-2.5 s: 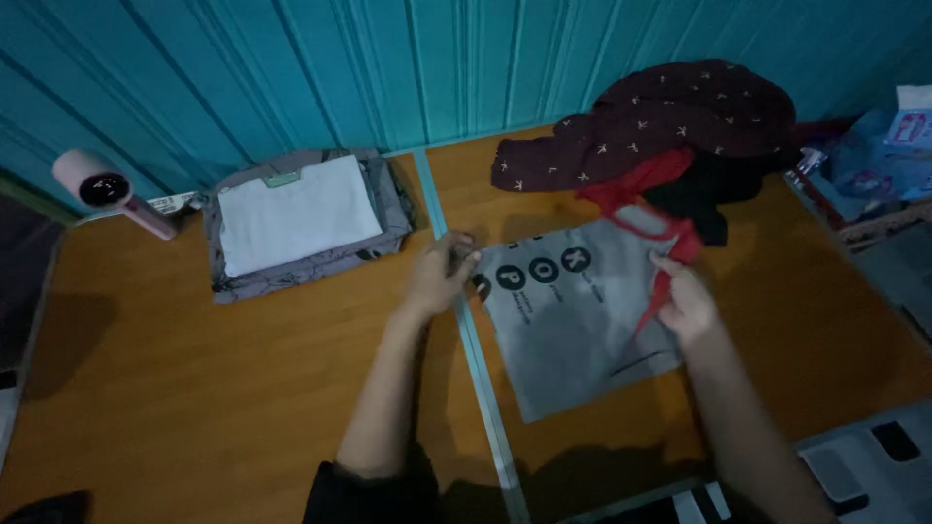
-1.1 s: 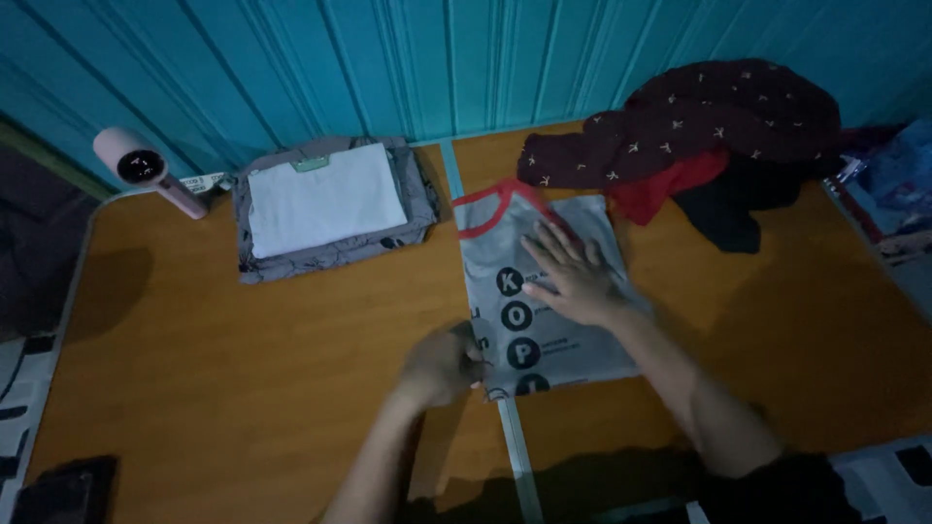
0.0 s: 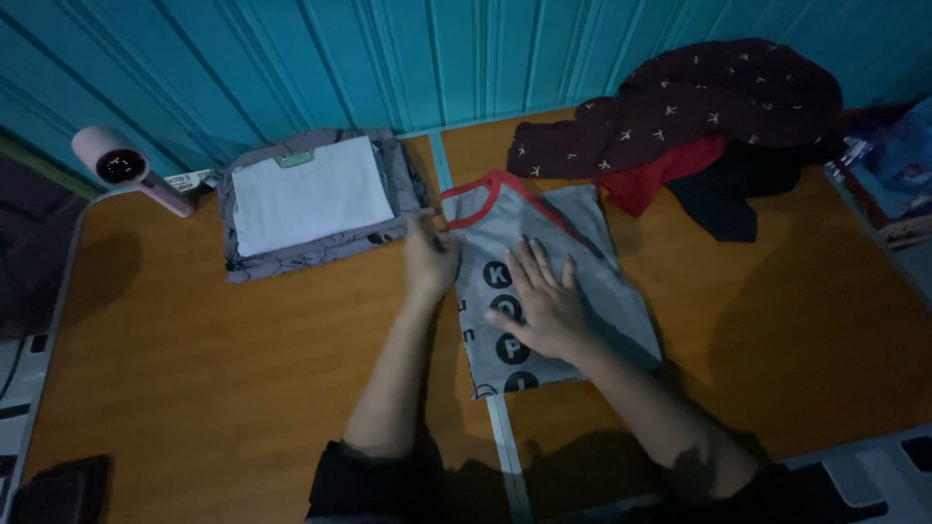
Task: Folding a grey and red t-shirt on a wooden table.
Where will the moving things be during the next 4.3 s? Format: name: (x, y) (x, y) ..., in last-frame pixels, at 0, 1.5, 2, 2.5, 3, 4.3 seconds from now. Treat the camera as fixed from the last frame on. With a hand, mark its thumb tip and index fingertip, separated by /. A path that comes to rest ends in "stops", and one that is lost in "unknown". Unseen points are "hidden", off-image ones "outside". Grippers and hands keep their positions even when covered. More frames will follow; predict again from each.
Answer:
left hand: (454, 238)/(432, 213) (478, 338)/(465, 335) (469, 329)/(468, 335) (482, 339)/(471, 343) (471, 333)/(464, 345) (480, 388)/(470, 380)
right hand: (489, 313)/(510, 253) (607, 283)/(627, 277) (631, 296)/(624, 297) (598, 320)/(629, 284) (505, 293)/(500, 252) (499, 317)/(494, 273)

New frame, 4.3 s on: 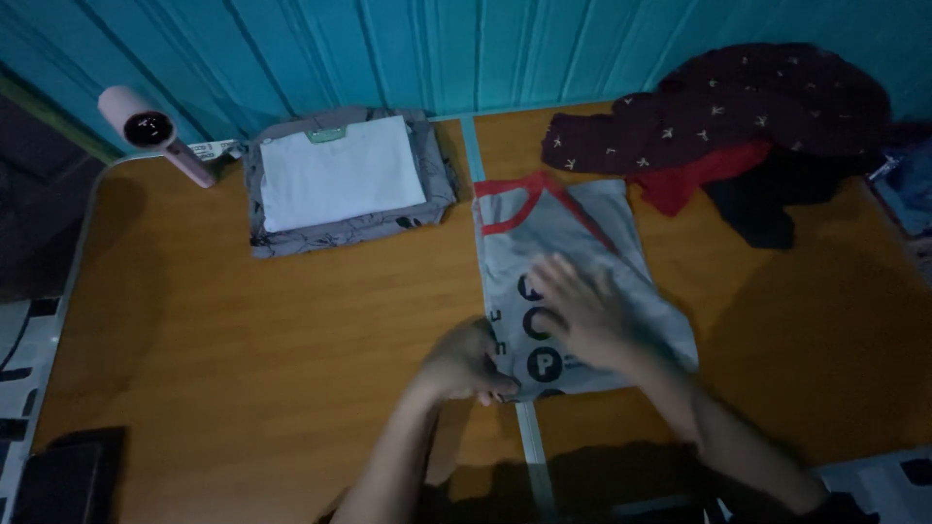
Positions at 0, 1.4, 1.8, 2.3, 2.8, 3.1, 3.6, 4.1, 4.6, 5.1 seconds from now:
left hand: (517, 388)/(506, 379) (514, 272)/(506, 232) (519, 273)/(504, 229) (562, 333)/(540, 279) (555, 342)/(548, 281) (554, 326)/(540, 277) (578, 341)/(575, 291) (586, 353)/(527, 277) (577, 361)/(523, 271) (579, 356)/(517, 264)
right hand: (535, 316)/(532, 271) (522, 313)/(524, 262) (575, 256)/(583, 220) (572, 307)/(589, 256) (535, 344)/(546, 280) (593, 276)/(618, 234) (678, 320)/(688, 346) (594, 315)/(600, 288) (557, 272)/(572, 225) (538, 242)/(550, 197)

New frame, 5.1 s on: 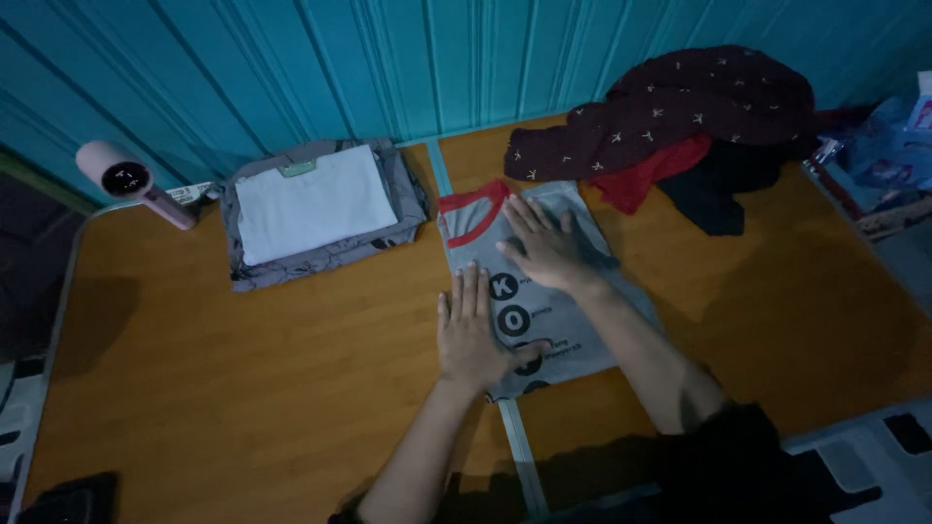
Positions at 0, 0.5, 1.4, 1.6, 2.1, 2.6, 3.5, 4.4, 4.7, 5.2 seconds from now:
grey t-shirt with red trim: (542, 291) (542, 291) (558, 282) (559, 278) (540, 272) stops
left hand: (546, 351)/(479, 270) (542, 347)/(482, 270) (459, 214)/(449, 215) (453, 206)/(437, 203) (504, 276)/(486, 237) (485, 274)/(477, 237) (487, 273)/(460, 237) (536, 303)/(517, 255) (492, 273)/(480, 235) (491, 272)/(483, 236)
right hand: (498, 247)/(506, 203) (509, 264)/(522, 217) (513, 262)/(528, 214) (515, 259)/(530, 214) (526, 248)/(530, 212) (521, 263)/(523, 223) (505, 283)/(511, 238) (548, 250)/(550, 214) (529, 261)/(531, 221) (546, 249)/(554, 210)

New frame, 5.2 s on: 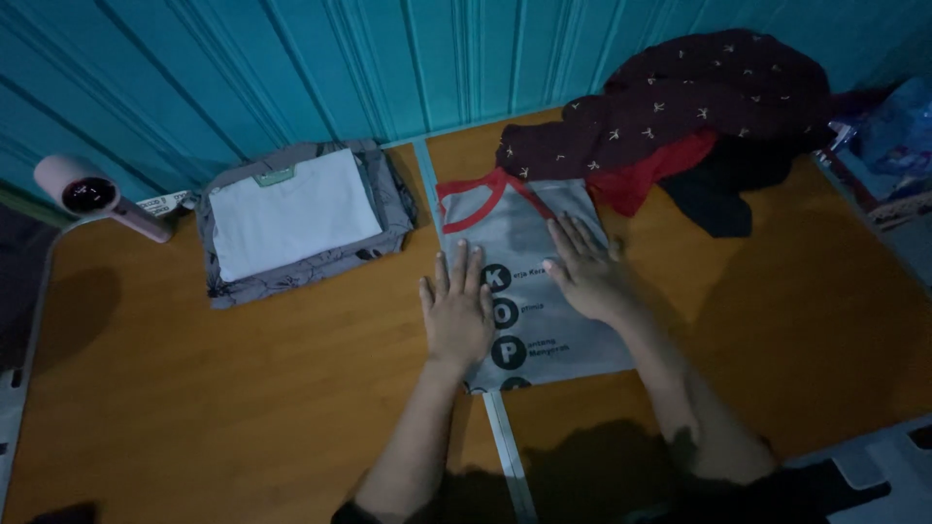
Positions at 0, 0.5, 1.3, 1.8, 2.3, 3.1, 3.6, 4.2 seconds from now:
left hand: (486, 287)/(477, 249) (486, 290)/(475, 249) (487, 290)/(475, 249) (489, 293)/(476, 250) (488, 291)/(475, 249) (488, 290)/(475, 250) (568, 332)/(550, 279) (492, 288)/(482, 250)
right hand: (545, 260)/(552, 219) (516, 283)/(509, 246) (534, 268)/(540, 226) (492, 304)/(498, 253) (491, 317)/(497, 258) (498, 307)/(500, 258) (556, 257)/(554, 221) (504, 299)/(497, 257)

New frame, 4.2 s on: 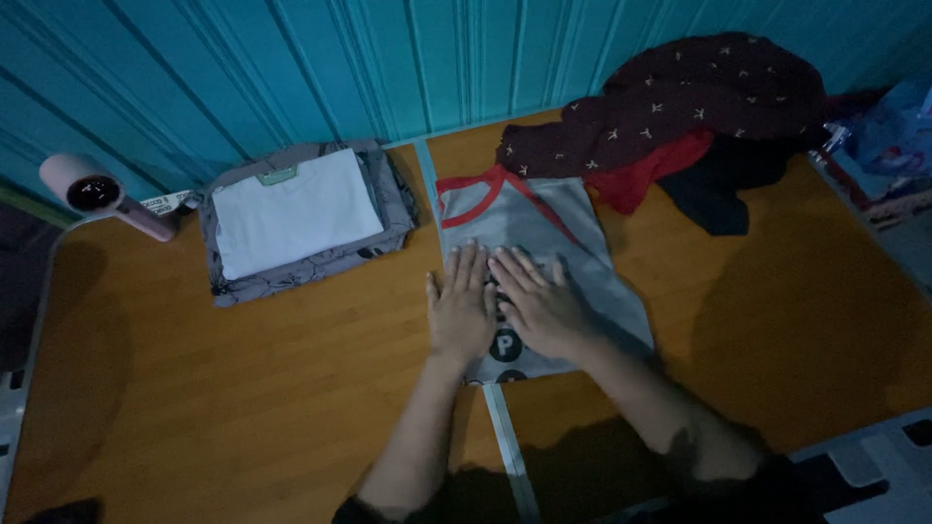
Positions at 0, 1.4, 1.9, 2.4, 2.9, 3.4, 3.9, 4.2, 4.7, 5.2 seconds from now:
left hand: (491, 286)/(481, 248) (488, 285)/(479, 247) (490, 287)/(479, 248) (489, 286)/(478, 244) (517, 299)/(504, 257) (490, 286)/(475, 248) stops
right hand: (503, 297)/(495, 255) (501, 301)/(496, 260) (531, 272)/(534, 227) (541, 262)/(548, 221) (544, 260)/(552, 220) (500, 295)/(500, 250) (532, 266)/(546, 220) (506, 289)/(504, 247) (522, 279)/(524, 236) (540, 260)/(551, 220)

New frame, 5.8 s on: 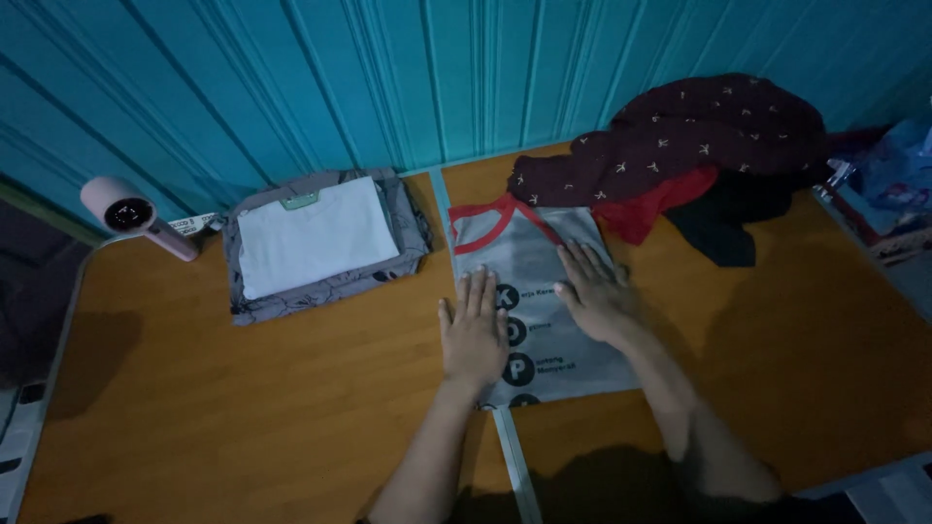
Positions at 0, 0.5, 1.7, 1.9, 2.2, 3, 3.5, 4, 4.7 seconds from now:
left hand: (501, 309)/(491, 271) (503, 312)/(492, 275) (501, 312)/(491, 276) (502, 312)/(491, 274) (500, 312)/(488, 273) (500, 311)/(488, 273) (500, 311)/(488, 273) (501, 310)/(489, 273) (468, 324)/(489, 282)
right hand: (558, 285)/(561, 247) (539, 294)/(541, 256) (522, 316)/(516, 275) (551, 289)/(553, 247) (524, 317)/(521, 276) (521, 311)/(521, 269) (515, 327)/(512, 284) (538, 299)/(545, 256) (610, 273)/(604, 234)

